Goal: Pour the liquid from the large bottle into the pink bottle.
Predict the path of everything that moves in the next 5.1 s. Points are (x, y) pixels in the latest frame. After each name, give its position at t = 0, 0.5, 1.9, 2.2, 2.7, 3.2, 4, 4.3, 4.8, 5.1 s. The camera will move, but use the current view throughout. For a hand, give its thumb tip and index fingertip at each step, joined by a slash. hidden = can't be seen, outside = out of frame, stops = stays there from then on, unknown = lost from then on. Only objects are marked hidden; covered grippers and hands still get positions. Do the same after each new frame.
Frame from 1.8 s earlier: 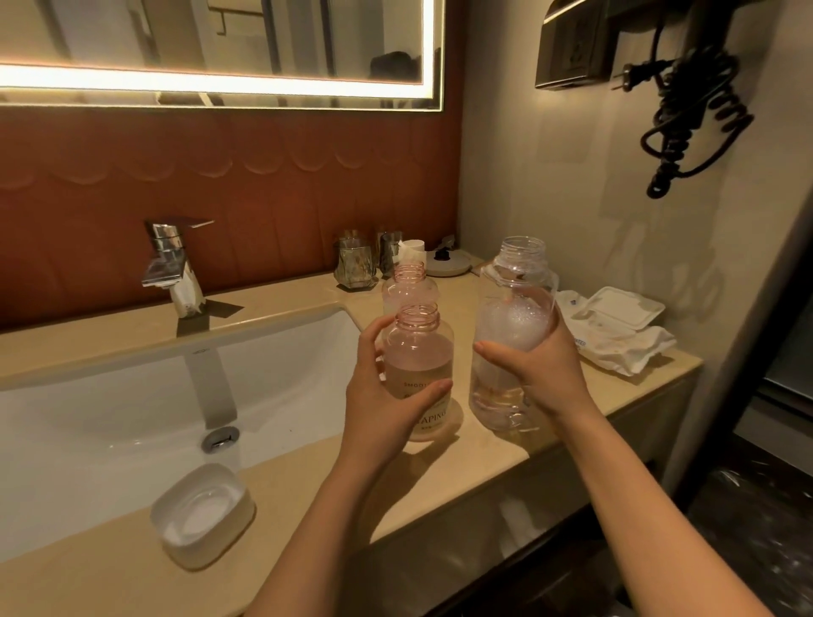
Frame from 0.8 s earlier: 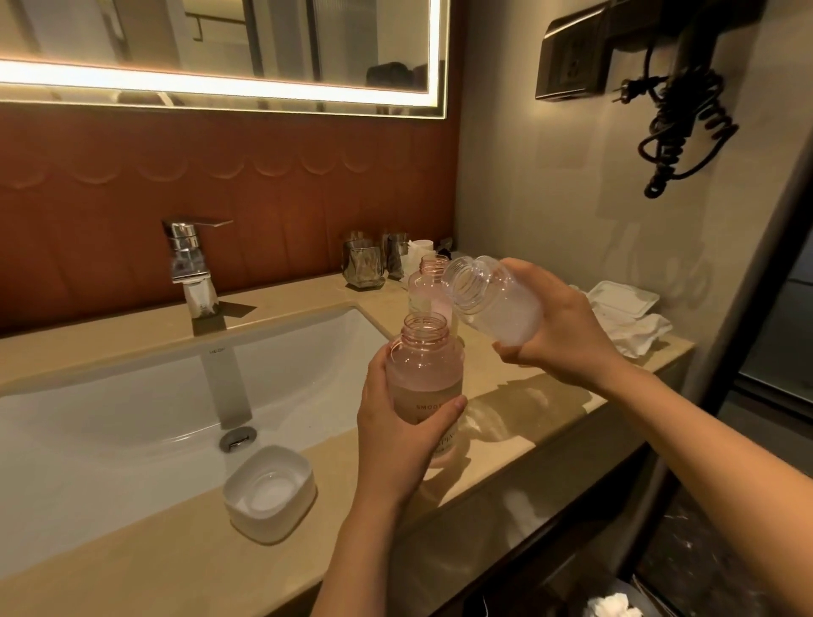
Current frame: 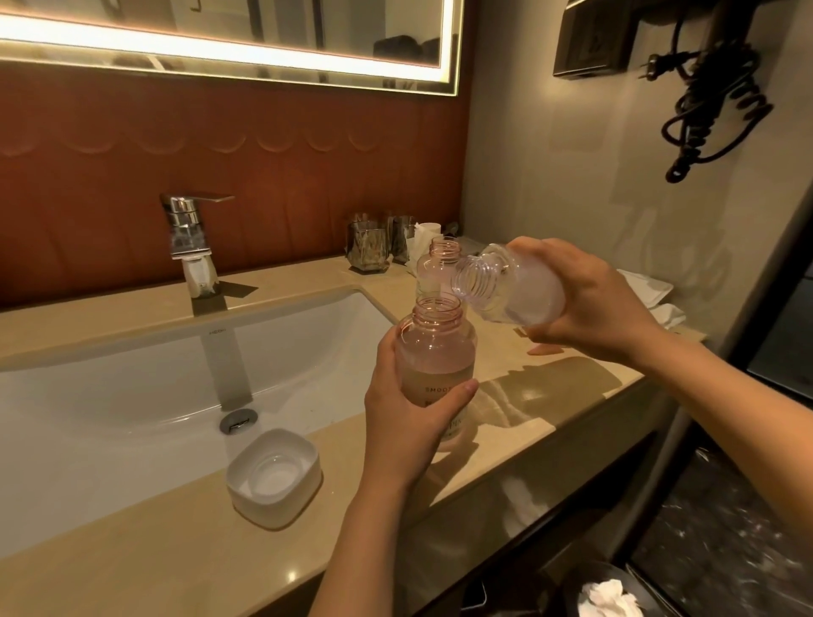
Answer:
large clear bottle: (533, 291) (534, 281) (535, 270) (536, 269) stops
right hand: (521, 334)/(509, 250) (520, 324)/(501, 238) (526, 312)/(498, 230) (530, 309)/(496, 228) (530, 311)/(495, 228) (531, 310)/(496, 227) stops

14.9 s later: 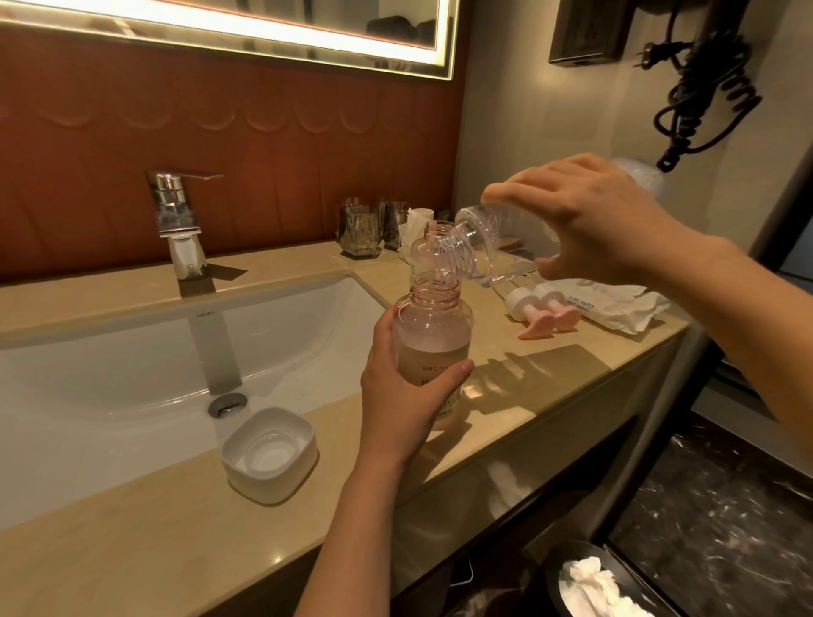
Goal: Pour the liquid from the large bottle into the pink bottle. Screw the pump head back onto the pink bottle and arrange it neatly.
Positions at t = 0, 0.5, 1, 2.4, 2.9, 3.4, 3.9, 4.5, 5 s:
large clear bottle: (536, 225) (537, 219) (534, 212) (485, 119) (492, 121) (536, 135) (540, 197) (536, 282) (531, 304)
white square bottle cap: (269, 455) (269, 455) (269, 455) (269, 455) (269, 455) (269, 455) (269, 455) (288, 418) (419, 256)
left hand: (476, 365)/(409, 295) (480, 367)/(409, 295) (479, 366)/(409, 295) (465, 370)/(409, 296) (469, 374)/(409, 295) (463, 376)/(384, 293) (335, 430)/(290, 340) (316, 412)/(283, 345) (377, 280)/(318, 212)
right hand: (531, 271)/(483, 190) (529, 265)/(480, 187) (525, 253)/(473, 182) (494, 176)/(411, 169) (491, 180)/(415, 168) (507, 186)/(447, 153) (538, 228)/(472, 172) (490, 290)/(518, 222) (502, 305)/(534, 243)

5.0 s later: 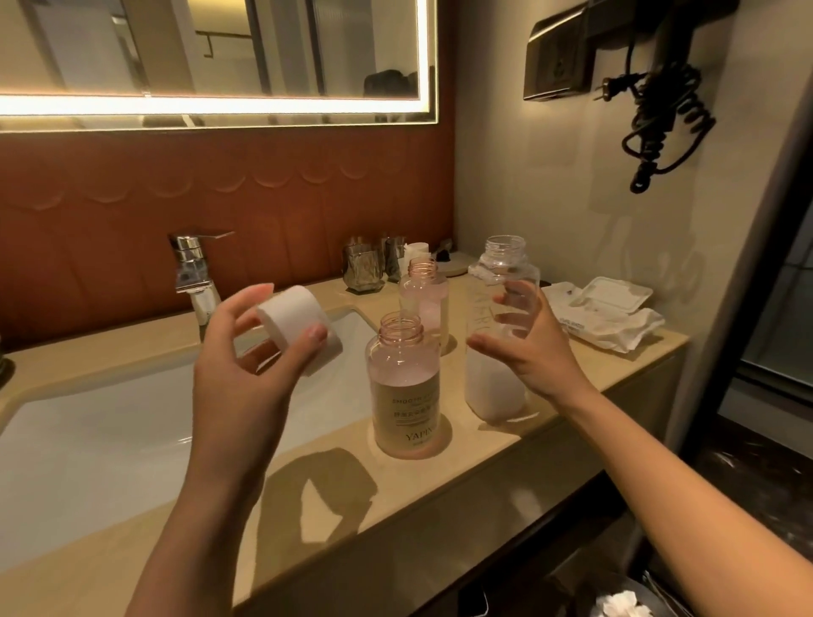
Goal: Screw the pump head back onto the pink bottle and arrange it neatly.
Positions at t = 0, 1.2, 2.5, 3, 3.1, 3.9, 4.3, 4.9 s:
large clear bottle: (500, 333) (535, 303) (501, 322) stops
white square bottle cap: (300, 328) (559, 235) (505, 248) (504, 253) (503, 252) (502, 262) (501, 255) (481, 259)
left hand: (321, 331)/(279, 275) (584, 295)/(519, 195) (537, 352)/(466, 292) (538, 352)/(465, 293) (536, 352)/(466, 292) (542, 346)/(469, 288) (533, 354)/(474, 293) (542, 347)/(462, 297)
right hand: (468, 337)/(504, 274) (540, 219)/(510, 218) (517, 168)/(509, 167) (523, 160)/(538, 201) (504, 182)/(505, 194) (446, 238)/(446, 252) (460, 207)/(461, 246) (466, 190)/(488, 248)

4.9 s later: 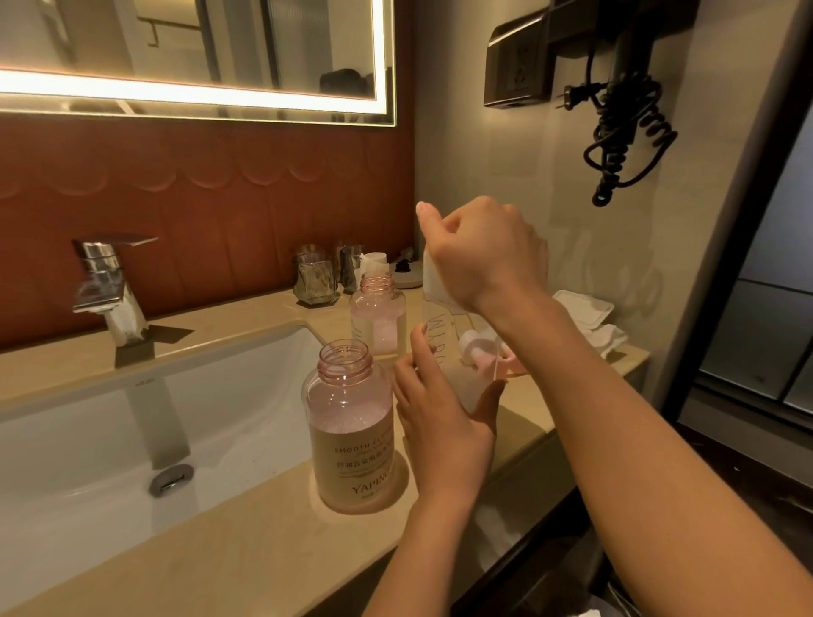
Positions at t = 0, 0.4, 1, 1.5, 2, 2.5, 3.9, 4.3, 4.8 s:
large clear bottle: (459, 346) (464, 347) (472, 359) (472, 358) (452, 312) (436, 301) (428, 299) stops
pink labeled bottle: (351, 426) (351, 426) (351, 426) (351, 426) (354, 415) (389, 392) stops
white square bottle cap: (440, 277) (465, 273) (485, 277) (479, 268) (465, 224) (437, 232) stops
pink and white pump head: (511, 356) (511, 356) hidden hidden hidden hidden (484, 328) (528, 285) (523, 262)
left hand: (508, 374)/(419, 318) (503, 383)/(419, 315) (493, 404)/(424, 315) (514, 437)/(451, 331) (407, 462)/(307, 395) (433, 443)/(369, 377) (433, 445)/(370, 375) (431, 445)/(372, 380) (431, 447)/(373, 381)
right hand: (422, 198)/(448, 264) (493, 192)/(446, 229) (456, 378)/(484, 322) (446, 356)/(488, 306) (435, 295)/(474, 267) (419, 295)/(454, 265) (464, 334)/(485, 341) (507, 292)/(529, 278) (519, 294)/(511, 235)

